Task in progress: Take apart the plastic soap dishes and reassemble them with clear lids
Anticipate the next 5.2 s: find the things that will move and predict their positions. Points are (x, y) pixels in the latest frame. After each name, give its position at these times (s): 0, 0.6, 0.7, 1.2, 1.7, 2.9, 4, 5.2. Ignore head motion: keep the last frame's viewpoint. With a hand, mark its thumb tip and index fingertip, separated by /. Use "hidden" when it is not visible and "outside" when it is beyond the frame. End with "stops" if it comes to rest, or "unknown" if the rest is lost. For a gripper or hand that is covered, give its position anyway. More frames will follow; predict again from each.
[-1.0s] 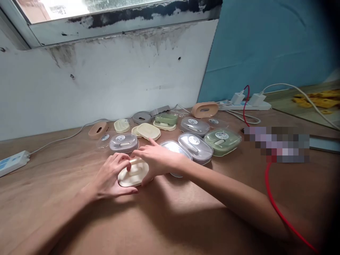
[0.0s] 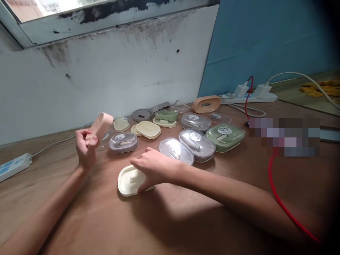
cream soap dish base: (135, 180) (144, 189) (144, 189) (140, 190) (136, 191) hidden hidden hidden
peach slotted soap tray: (101, 126) (131, 171) (134, 176) (136, 177) (135, 175) (133, 176) (131, 180) (137, 177)
clear lid with sticker: (105, 139) (105, 139) (105, 139) (105, 139) (105, 139) (102, 140) (135, 176) (138, 175)
left hand: (95, 135)/(93, 130) (132, 189)/(123, 170) (135, 196)/(128, 172) (132, 194)/(133, 167) (129, 189)/(132, 160) (104, 142)/(105, 138) (128, 196)/(135, 174) (131, 193)/(133, 167)
right hand: (137, 192)/(139, 170) (140, 186)/(133, 158) (141, 190)/(129, 165) (148, 188)/(132, 167) (146, 187)/(134, 172) (128, 199)/(131, 160) (143, 189)/(134, 168) (143, 192)/(141, 170)

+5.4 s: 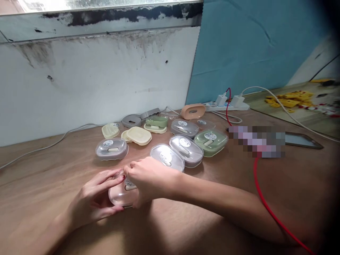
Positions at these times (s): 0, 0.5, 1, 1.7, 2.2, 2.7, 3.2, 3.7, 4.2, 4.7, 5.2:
peach slotted soap tray: (128, 190) (132, 188) (136, 183) (129, 182) (130, 182) (130, 182) (131, 182) (128, 166) (124, 165) stops
clear lid with sticker: (129, 186) (132, 184) (136, 179) (128, 180) (129, 180) (129, 179) (129, 181) (127, 163) (125, 160) stops
cream soap dish base: (110, 131) (110, 131) (110, 131) (110, 131) (110, 131) (110, 131) (110, 127) (110, 161) (136, 207) (139, 209) (141, 201)
clear lid with sticker: hidden hidden hidden hidden (108, 123) (96, 130) (93, 133) (89, 137) stops
gray slotted soap tray: (131, 120) (131, 120) (131, 120) (131, 120) (131, 120) (131, 120) (131, 120) (131, 120) (131, 120) (130, 121) (133, 150)
left hand: (119, 203)/(123, 178) (123, 203)/(124, 171) (126, 200)/(127, 167) (122, 131)/(117, 124) (111, 125)/(109, 122) (105, 131)/(102, 128) (118, 125)/(112, 123) (109, 181)/(112, 153) (122, 229)/(144, 205) (126, 229)/(144, 199) (127, 226)/(122, 176)
right hand: (133, 207)/(133, 182) (141, 195)/(131, 176) (142, 192)/(133, 175) (129, 196)/(127, 172) (127, 197)/(130, 174) (128, 197)/(128, 173) (130, 195)/(128, 171) (123, 175)/(124, 154) (133, 129)/(134, 126) (130, 122)/(132, 114) (143, 161)/(134, 135)

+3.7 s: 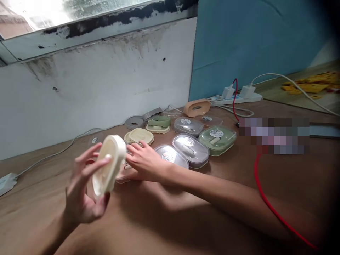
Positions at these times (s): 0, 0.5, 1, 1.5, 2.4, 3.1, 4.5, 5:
cream soap dish base: (109, 166) (139, 211) (142, 213) (144, 206) (140, 221) hidden hidden hidden
clear lid with sticker: (95, 141) (95, 141) (95, 141) (95, 141) (95, 141) (95, 141) (127, 194) (138, 198)
gray slotted soap tray: (134, 123) (134, 123) (133, 123) (133, 154) (138, 200) (139, 201) stops
left hand: (109, 186)/(109, 159) (126, 234)/(145, 210) (129, 233)/(145, 203) (131, 231)/(123, 181) (131, 227)/(128, 184) (128, 233)/(131, 197) (125, 211)/(120, 188) (134, 219)/(140, 191)
right hand: (125, 179)/(126, 158) (134, 131)/(135, 128) (132, 124)/(133, 117) (141, 166)/(133, 139) (154, 210)/(145, 184) (154, 216)/(138, 185) (163, 197)/(146, 164) (171, 129)/(172, 124)

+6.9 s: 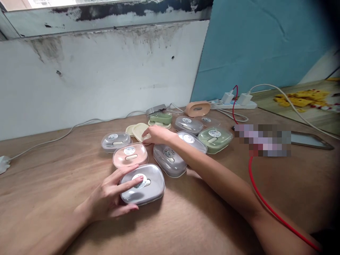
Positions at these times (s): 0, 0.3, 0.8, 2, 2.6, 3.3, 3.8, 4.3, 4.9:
clear lid with sticker: (142, 183) (141, 183) (81, 191) (86, 160) stops
gray slotted soap tray: (142, 186) (142, 187) (83, 195) (88, 163) stops
cream soap dish base: (142, 132) (142, 131) (145, 127) (132, 189) (132, 183) (143, 197) (143, 197) hidden hidden
green slotted soap tray: (160, 118) (160, 118) (160, 118) (166, 117) (148, 111) (136, 178) (140, 175) (139, 177) (133, 185)
left hand: (135, 202)/(142, 178) (133, 201)/(142, 179) (83, 198)/(85, 178) (166, 121)/(166, 115) (148, 118)/(144, 113) (137, 197)/(140, 184) (130, 192)/(134, 175) (127, 192)/(131, 186) (133, 200)/(141, 187)
right hand: (145, 143)/(144, 137) (146, 144)/(145, 136) (148, 137)/(147, 130) (142, 203)/(131, 187) (145, 193)/(137, 186) (159, 188)/(148, 165) (153, 190)/(136, 158) (152, 194)/(144, 167) (142, 201)/(145, 184)

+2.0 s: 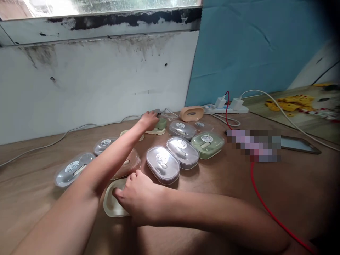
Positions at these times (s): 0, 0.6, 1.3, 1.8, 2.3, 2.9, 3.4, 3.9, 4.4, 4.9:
cream soap dish base: (121, 198) (122, 191) (133, 206) (133, 206) hidden hidden hidden hidden hidden hidden
green slotted soap tray: (159, 123) (135, 119) (123, 186) (128, 183) (128, 185) (120, 194) (120, 193) (124, 192) (129, 187) (128, 187)
left hand: (160, 126)/(160, 120) (138, 125)/(135, 119) (127, 206)/(129, 193) (119, 200)/(123, 183) (116, 201)/(121, 195) (122, 209)/(130, 195) (126, 212)/(129, 193) (116, 210)/(131, 192) (120, 208)/(134, 188) (120, 209)/(134, 186)
right hand: (131, 213)/(121, 196) (134, 202)/(127, 194) (147, 197)/(138, 172) (143, 199)/(127, 165) (142, 203)/(136, 174) (131, 210)/(135, 192) (130, 213)/(135, 194) (135, 148)/(141, 142) (153, 138)/(148, 126) (150, 141)/(147, 128)

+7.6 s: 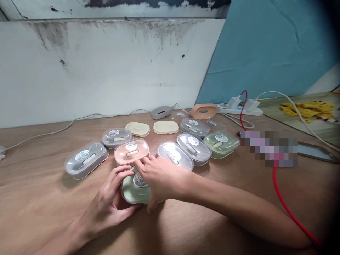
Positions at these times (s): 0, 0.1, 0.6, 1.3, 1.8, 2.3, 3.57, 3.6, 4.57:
green slotted soap tray: (140, 187) (139, 187) (137, 187) (136, 186) (131, 170) (131, 169) (126, 164) (125, 164) (123, 160)
clear lid with sticker: (140, 183) (140, 183) (137, 183) (135, 183) (130, 166) (130, 166) (125, 160) (124, 160) (122, 157)
cream soap dish base: (166, 127) (166, 127) (166, 127) (166, 127) (166, 127) (171, 126) (149, 191) (149, 190) (150, 182)
left hand: (136, 200)/(135, 173) (136, 201)/(133, 170) (133, 200)/(131, 169) (129, 197)/(130, 170) (129, 182)/(126, 158) (128, 180)/(127, 157) (121, 176)/(118, 155) (121, 175)/(117, 155) (131, 197)/(139, 179)
right hand: (150, 202)/(138, 167) (150, 204)/(137, 169) (148, 205)/(136, 170) (151, 182)/(147, 155) (183, 122)/(184, 116) (169, 134)/(165, 122) (157, 205)/(147, 180) (156, 202)/(147, 178) unknown

